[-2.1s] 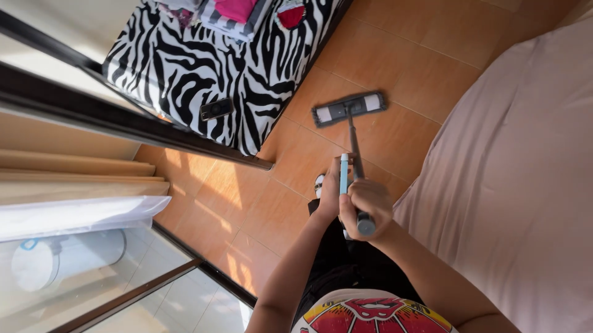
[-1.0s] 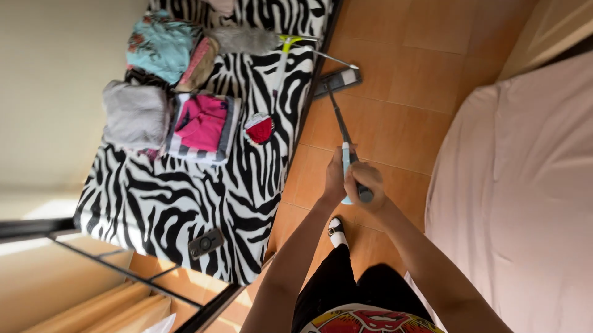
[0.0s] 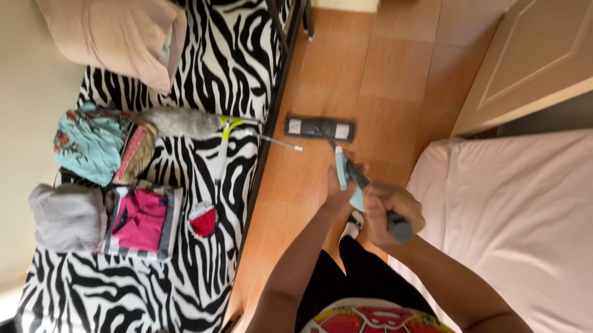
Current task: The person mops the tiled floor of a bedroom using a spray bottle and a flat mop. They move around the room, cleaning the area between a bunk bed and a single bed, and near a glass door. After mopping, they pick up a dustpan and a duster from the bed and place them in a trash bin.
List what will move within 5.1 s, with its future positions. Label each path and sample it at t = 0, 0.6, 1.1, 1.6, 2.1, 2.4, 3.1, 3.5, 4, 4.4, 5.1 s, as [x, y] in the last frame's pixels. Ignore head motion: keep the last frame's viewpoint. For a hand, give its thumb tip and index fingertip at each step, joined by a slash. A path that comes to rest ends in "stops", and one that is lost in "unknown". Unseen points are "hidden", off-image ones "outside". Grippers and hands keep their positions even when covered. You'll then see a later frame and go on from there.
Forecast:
grey flat mop: [334, 145] [373, 84] [371, 27] outside outside outside outside outside outside outside outside
light blue spray bottle: [350, 188] [374, 151] [367, 100] [348, 101] [377, 107] [378, 104] [372, 83] [389, 73] [410, 73] [419, 74] [421, 73]
left hand: [363, 169]/[351, 161] [395, 139]/[379, 127] [385, 90]/[374, 78] [351, 87]/[353, 68] [391, 84]/[386, 67] [396, 59]/[383, 64] [391, 38]/[382, 48] [404, 25]/[396, 34] [426, 22]/[416, 29] [431, 25]/[422, 32] [432, 23]/[420, 35]
right hand: [372, 195]/[379, 210] [400, 170]/[398, 177] [388, 91]/[388, 102] [359, 74]/[364, 77] [441, 62]/[440, 74] [445, 76]/[447, 95] [458, 12]/[456, 40] outside outside outside outside

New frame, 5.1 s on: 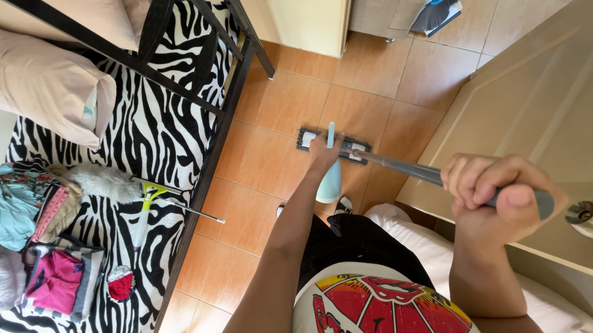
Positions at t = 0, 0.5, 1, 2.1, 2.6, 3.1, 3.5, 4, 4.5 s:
grey flat mop: [385, 163] [376, 158] [365, 157] outside outside outside [332, 44] stops
light blue spray bottle: [330, 180] [327, 182] [319, 181] [243, 18] outside outside outside outside [205, 89]
left hand: [344, 134]/[335, 138] [338, 133]/[334, 135] [335, 141]/[326, 136] outside outside outside outside [264, 2]/[239, 6] [219, 86]/[188, 95]
right hand: [524, 187]/[483, 203] [494, 177]/[469, 192] [453, 143]/[463, 152] outside outside outside outside outside [212, 89]/[214, 86]

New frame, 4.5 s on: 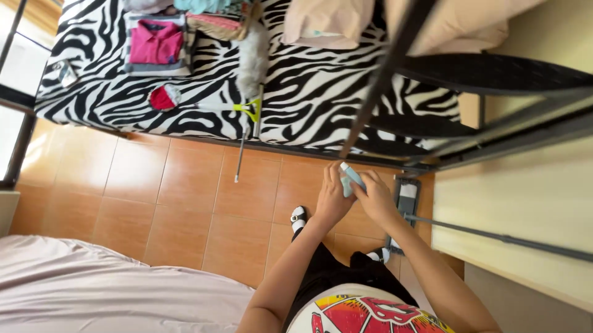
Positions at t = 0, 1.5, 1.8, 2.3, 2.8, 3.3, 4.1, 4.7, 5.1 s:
light blue spray bottle: [349, 180] [323, 112] stops
green and white squeegee: [232, 107] [232, 107] [237, 111] [239, 111] [194, 148] [198, 147] [211, 120] [194, 113] [195, 111]
fluffy grey duster: [251, 65] [251, 65] [257, 71] [258, 75] [257, 84] [308, 59] [285, 70] [275, 75] [299, 80]
left hand: [356, 190]/[340, 161] [263, 148]/[249, 139] [247, 123]/[242, 108] [242, 119]/[237, 110] [203, 151]/[195, 149] [207, 151]/[200, 149] [218, 122]/[213, 121] [203, 118]/[195, 117] [201, 117]/[194, 114]
right hand: [352, 183]/[357, 181] [279, 141]/[278, 136] [254, 147]/[251, 150] [287, 147]/[286, 152] [275, 165]/[278, 164] [294, 141]/[296, 148] [294, 127]/[308, 115] [292, 119]/[293, 111] [308, 128]/[308, 123]

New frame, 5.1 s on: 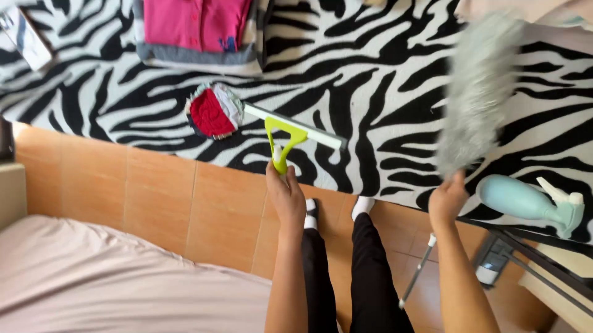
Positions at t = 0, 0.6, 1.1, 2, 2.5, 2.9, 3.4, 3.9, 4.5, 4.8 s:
green and white squeegee: [280, 157] [284, 179] [299, 186] [260, 186] [279, 181] [299, 175] [284, 170] [292, 153] [325, 114] [347, 90]
fluffy grey duster: [474, 106] [367, 160] [337, 212] [318, 200] [356, 170] [373, 119] [449, 96] [473, 94] [408, 115] [471, 121]
left hand: [289, 168]/[273, 157] [292, 189]/[279, 175] [307, 194]/[296, 180] [272, 193]/[260, 183] [288, 191]/[274, 176] [306, 185]/[295, 172] [293, 181]/[282, 170] [301, 164]/[291, 159] [331, 130]/[313, 118] [356, 109]/[334, 95]
right hand: [450, 177]/[450, 166] [388, 219]/[387, 214] [386, 232]/[381, 219] [372, 226]/[364, 214] [401, 221]/[397, 208] [408, 173]/[406, 161] [414, 154]/[417, 139] [426, 172]/[432, 157] [424, 187]/[427, 172] [450, 208]/[451, 196]

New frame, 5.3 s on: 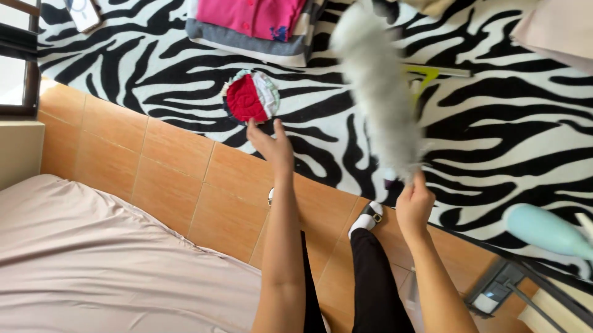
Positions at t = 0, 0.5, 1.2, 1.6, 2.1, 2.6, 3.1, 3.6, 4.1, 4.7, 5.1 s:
fluffy grey duster: [382, 102] [393, 123] [290, 196] [300, 162] [385, 134] [353, 123] [287, 96] [226, 71] [220, 40] [215, 157] [263, 185]
round red and white cloth: [251, 97] [255, 98] [190, 144] [240, 117] [267, 96] [267, 96] [227, 118] [107, 185] [114, 164] [104, 159] [146, 146]
left hand: [277, 120]/[250, 118] [252, 107]/[246, 106] [188, 151]/[186, 141] [227, 130]/[224, 119] [299, 169]/[298, 160] [237, 136]/[240, 140] [222, 127]/[219, 127] [131, 185]/[128, 185] [124, 173]/[119, 172] [115, 166]/[108, 164] [149, 154]/[142, 149]
right hand: [408, 183]/[411, 160] [376, 199]/[376, 188] [330, 238]/[324, 226] [325, 210]/[323, 195] [365, 203]/[366, 191] [352, 198]/[353, 188] [311, 158]/[310, 148] [257, 135]/[248, 116] [235, 104]/[228, 90] [269, 175]/[261, 164] [309, 220]/[300, 208]

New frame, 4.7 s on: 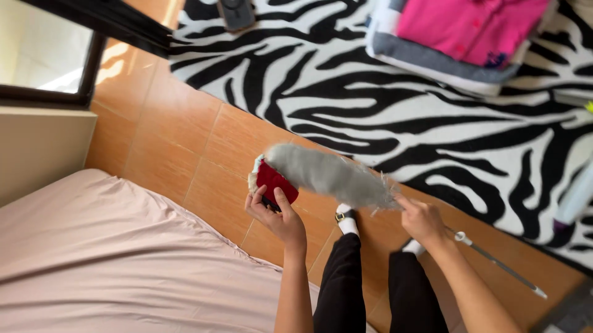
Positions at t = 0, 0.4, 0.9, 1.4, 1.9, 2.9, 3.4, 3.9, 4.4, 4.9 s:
light blue spray bottle: hidden hidden hidden outside outside [558, 329] outside outside outside outside
fluffy grey duster: [335, 178] [380, 210] [405, 188] [464, 189] outside outside stops
round red and white cloth: [272, 183] [336, 175] [390, 180] [479, 200] [586, 241] outside outside outside outside outside
left hand: [277, 190]/[264, 186] [328, 182]/[319, 175] [365, 188]/[363, 179] [451, 203]/[450, 194] [553, 239]/[555, 228] outside outside outside outside outside
right hand: [411, 204]/[400, 192] [440, 253]/[431, 239] [456, 253]/[449, 244] [487, 266]/[486, 251] outside outside outside outside outside outside

